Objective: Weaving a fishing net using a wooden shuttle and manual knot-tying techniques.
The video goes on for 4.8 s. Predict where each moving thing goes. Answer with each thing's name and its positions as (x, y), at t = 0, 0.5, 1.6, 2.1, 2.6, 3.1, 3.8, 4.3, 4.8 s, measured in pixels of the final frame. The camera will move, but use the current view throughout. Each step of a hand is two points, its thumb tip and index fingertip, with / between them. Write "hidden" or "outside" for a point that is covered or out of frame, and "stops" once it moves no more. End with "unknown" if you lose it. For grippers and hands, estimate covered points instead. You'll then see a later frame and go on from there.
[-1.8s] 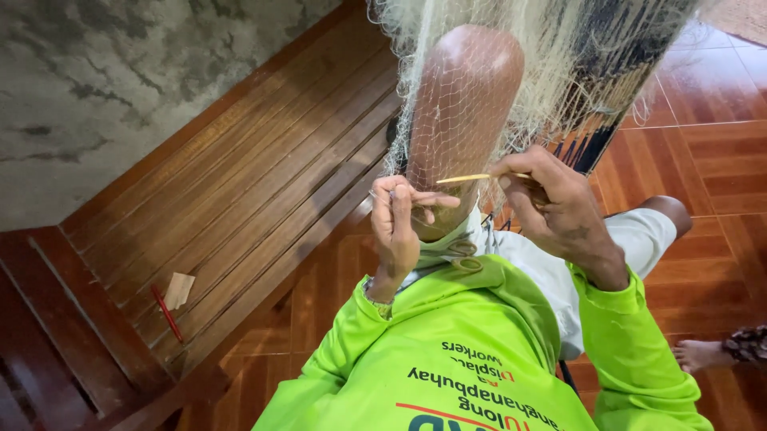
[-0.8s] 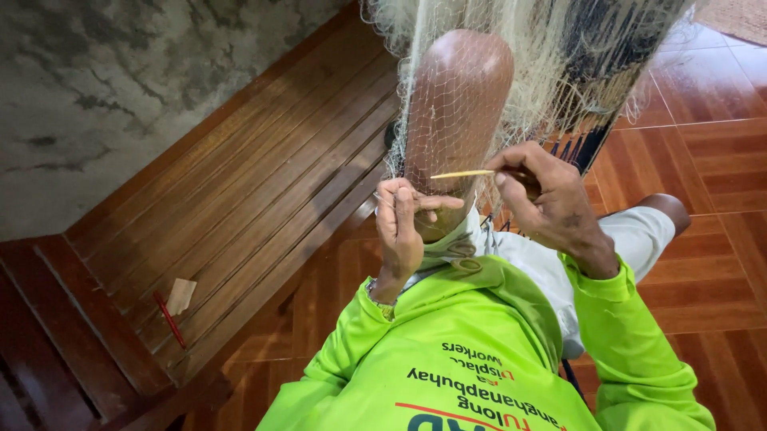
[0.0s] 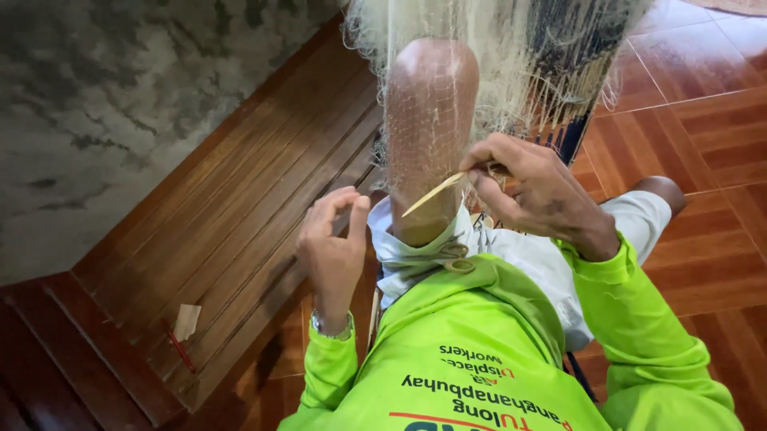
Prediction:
wooden netting shuttle: (441, 188) (435, 184) (402, 176) (390, 195) (399, 212) (432, 220) (398, 214) (381, 220) (383, 226)
left hand: (364, 199)/(360, 198) (426, 186)/(438, 181) (390, 180)/(412, 174) (406, 194)/(414, 190) (420, 205)/(430, 199) (459, 216)/(460, 202) (433, 207)/(435, 201) (403, 199)/(418, 203) (408, 207)/(411, 220)
right hand: (474, 174)/(463, 169) (451, 181)/(444, 171) (502, 164)/(493, 158) (491, 181)/(482, 168) (486, 207)/(475, 200) (468, 223)/(461, 203) (456, 216)/(446, 209) (483, 206)/(480, 198) (478, 206)/(475, 203)

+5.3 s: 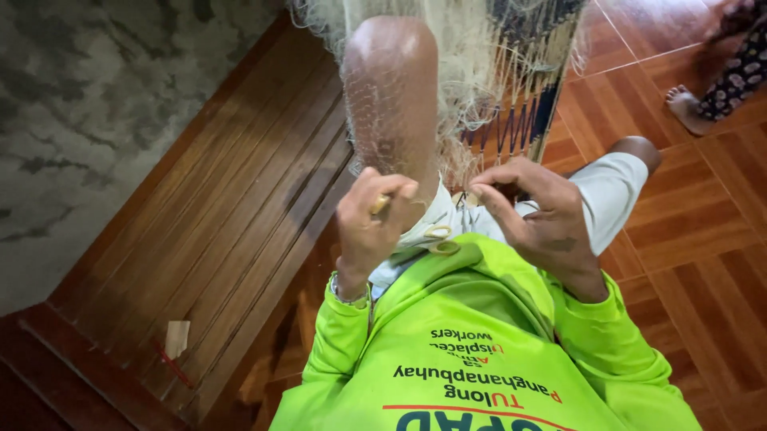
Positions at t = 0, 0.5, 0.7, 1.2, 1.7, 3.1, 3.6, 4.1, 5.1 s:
wooden netting shuttle: (379, 206) (364, 191) (364, 193) (357, 195) (358, 195) (347, 198) (369, 229) (384, 245) (373, 249)
white nylon fishing net: (419, 65) (426, 59) (427, 62) (426, 56) (431, 47) (418, 58) (425, 50) (418, 56) (414, 62)
left hand: (411, 189)/(411, 187) (395, 168)/(399, 170) (396, 168)/(400, 171) (388, 170)/(392, 172) (389, 171)/(393, 172) (375, 178)/(372, 154) (412, 209)/(421, 197) (421, 213)/(421, 206) (409, 212)/(414, 209)
right hand: (473, 184)/(474, 182) (524, 174)/(523, 172) (534, 172)/(533, 168) (548, 173)/(549, 169) (551, 179)/(553, 173) (539, 188)/(543, 190) (445, 217)/(442, 217) (428, 206)/(426, 204) (407, 190)/(399, 188)

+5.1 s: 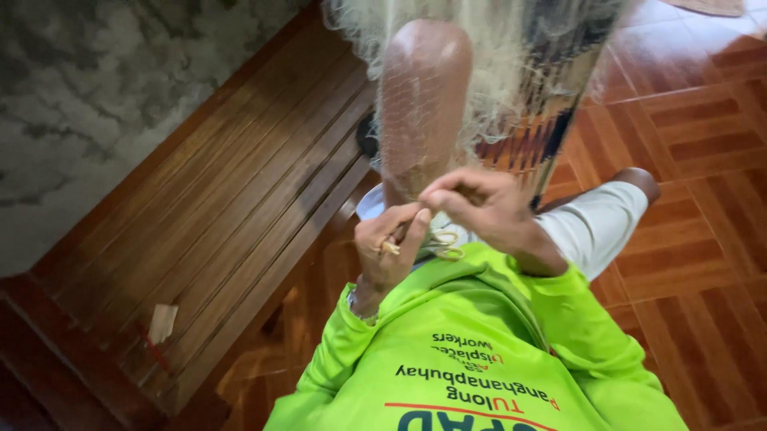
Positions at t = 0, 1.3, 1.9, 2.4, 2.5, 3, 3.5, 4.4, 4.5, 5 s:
wooden netting shuttle: (387, 247) (377, 240) (379, 240) (372, 229) (366, 225) (368, 246) (384, 204) (380, 202) stops
white nylon fishing net: (451, 67) (465, 57) (465, 54) (457, 63) (450, 65) (451, 66) (472, 53) (454, 67) (448, 67) (444, 72)
left hand: (426, 213)/(432, 211) (416, 213)/(423, 214) (422, 216)/(430, 217) (400, 205)/(407, 220) (398, 207)/(399, 227) (398, 206)/(401, 235) (426, 186)/(416, 170) (429, 188)/(432, 185) (429, 190)/(432, 188) (422, 189)/(426, 187)
right hand: (429, 191)/(421, 188) (450, 196)/(446, 193) (437, 203)/(431, 202) (468, 190)/(462, 188) (478, 188)/(472, 186) (477, 192)/(474, 185) (460, 197)/(459, 192) (473, 203)/(473, 190) (473, 200)/(474, 191) (480, 197)/(484, 190)

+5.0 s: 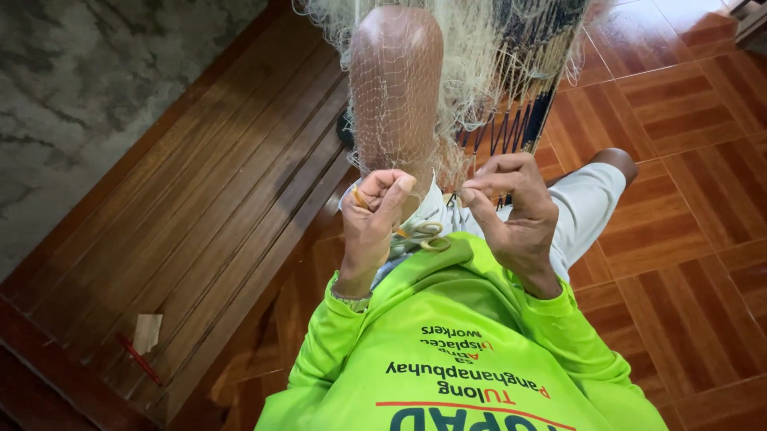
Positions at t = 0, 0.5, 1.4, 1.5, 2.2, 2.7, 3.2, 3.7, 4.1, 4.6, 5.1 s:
wooden netting shuttle: (360, 199) (359, 198) (354, 195) (353, 194) (347, 222) (372, 238) (371, 235) (361, 230) (353, 216) (365, 230) (376, 251)
white nylon fishing net: (422, 60) (424, 58) (434, 50) (434, 50) (426, 53) (424, 56) (423, 55) (422, 54) (424, 54) (440, 50) (439, 52)
left hand: (406, 182)/(410, 180) (405, 180)/(408, 177) (396, 177)/(401, 174) (396, 176)/(400, 173) (385, 189)/(391, 180) (422, 206)/(428, 194) (412, 198)/(416, 194) (400, 193)/(403, 192) (400, 186)/(408, 186) (402, 200)/(409, 201) (399, 209)/(400, 206)
right hand: (464, 188)/(468, 180) (476, 186)/(480, 180) (500, 182)/(504, 178) (497, 188)/(500, 182) (458, 220)/(456, 215) (428, 224)/(422, 224) (423, 188)/(419, 184) (404, 182)/(400, 185) (422, 187)/(406, 172) (420, 195)/(414, 191) (418, 206)/(414, 204)

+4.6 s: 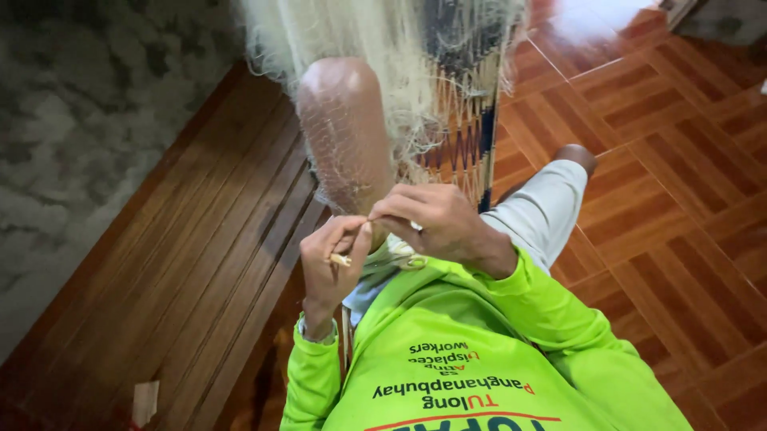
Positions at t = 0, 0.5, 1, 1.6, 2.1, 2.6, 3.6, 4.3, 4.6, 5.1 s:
wooden netting shuttle: (337, 259) (352, 278) (336, 270) (325, 253) (327, 248) (329, 253) (326, 274) (319, 258) stops
white nylon fishing net: (373, 87) (373, 89) (359, 95) (357, 98) (373, 91) (374, 89) (354, 104) (357, 102) (358, 104) (362, 110)
right hand: (378, 218)/(372, 215) (377, 228)/(373, 226) (368, 209)/(362, 215) (378, 215)/(367, 208) (384, 219)/(375, 223) (381, 211)/(379, 216) (372, 223)/(358, 211) (372, 227)/(350, 219) (373, 220)/(349, 224) (383, 217)/(374, 211)

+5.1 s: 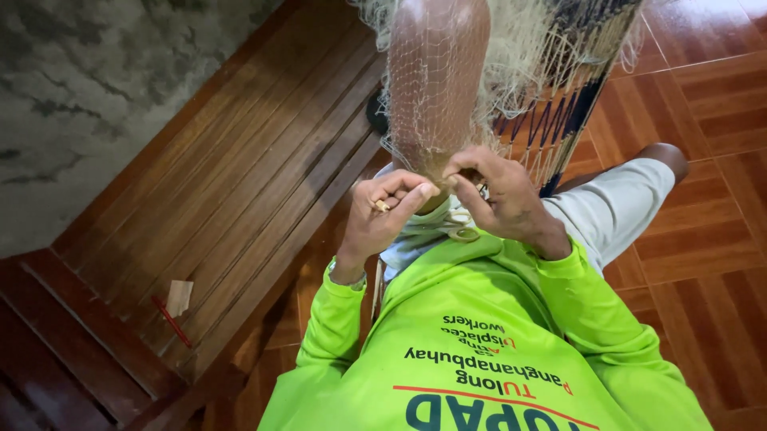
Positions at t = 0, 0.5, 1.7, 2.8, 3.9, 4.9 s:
wooden netting shuttle: (379, 205) (371, 220) (379, 195) (396, 231) (383, 199) (395, 222)
white nylon fishing net: (463, 50) (460, 47) (489, 33) (470, 35) (492, 28) (468, 40)
left hand: (433, 184)/(438, 186) (422, 185)/(430, 184) (435, 188)/(436, 194) (428, 187)/(434, 191) (437, 185)/(440, 193) (448, 194)/(452, 193)
right hand: (451, 178)/(443, 169) (433, 171)/(413, 165) (449, 188)/(438, 180) (430, 176)/(430, 177) (450, 175)/(443, 176) (472, 178)/(467, 168)

